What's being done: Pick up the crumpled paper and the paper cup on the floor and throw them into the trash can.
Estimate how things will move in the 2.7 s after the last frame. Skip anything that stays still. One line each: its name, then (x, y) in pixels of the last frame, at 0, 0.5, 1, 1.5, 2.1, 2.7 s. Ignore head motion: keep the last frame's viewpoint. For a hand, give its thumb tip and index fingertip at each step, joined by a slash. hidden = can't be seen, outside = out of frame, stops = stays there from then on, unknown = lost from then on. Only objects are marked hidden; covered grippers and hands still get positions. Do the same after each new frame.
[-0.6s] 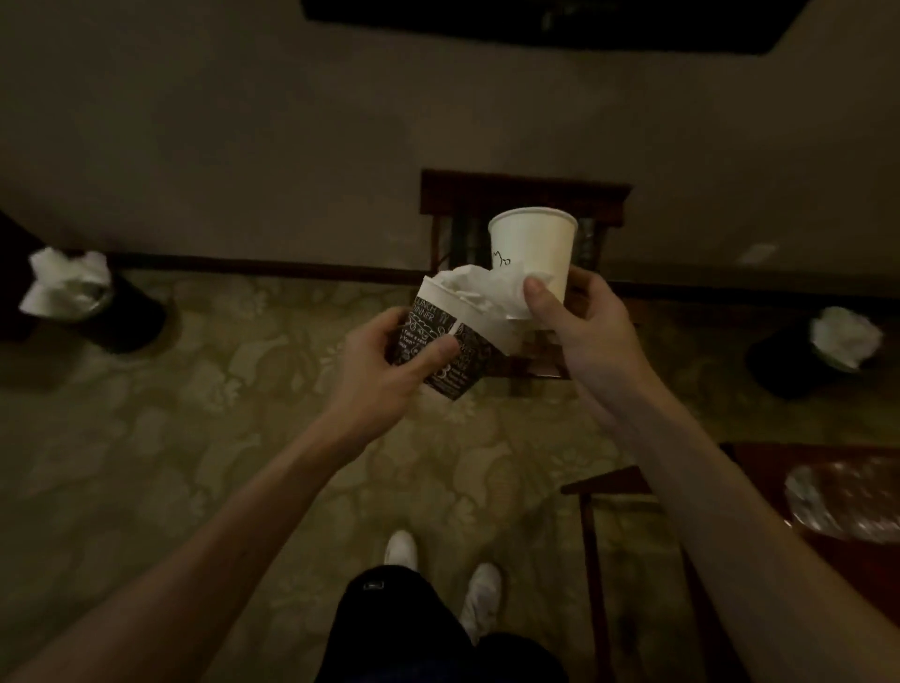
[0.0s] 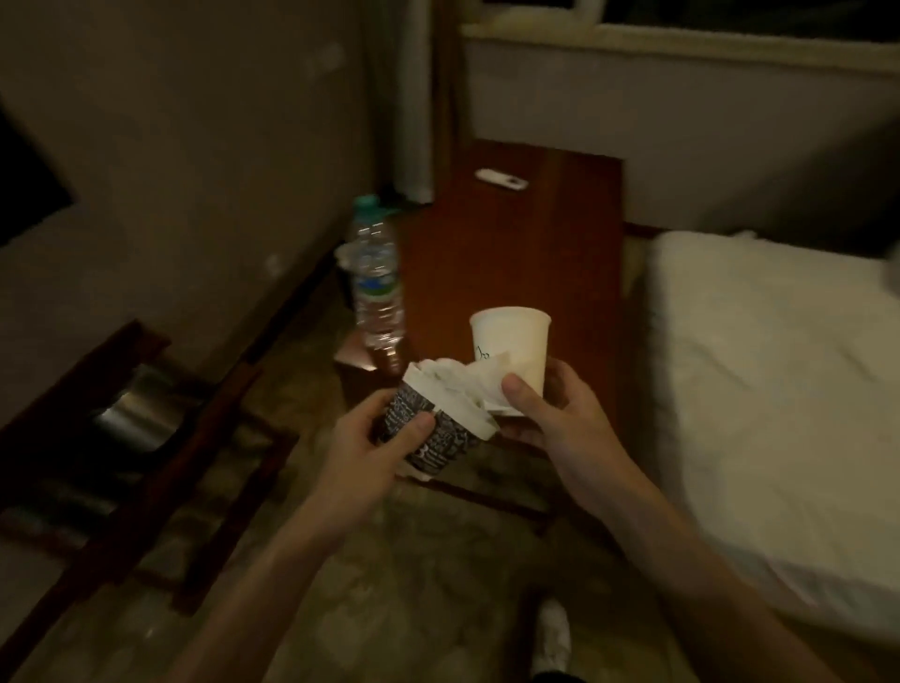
black patterned paper cup with crumpled tissue: (437, 418) outside outside outside outside outside
white paper cup: (510, 355) outside outside outside outside outside
left hand: (429, 416)/(429, 389) outside outside outside outside outside
right hand: (507, 381)/(519, 352) outside outside outside outside outside

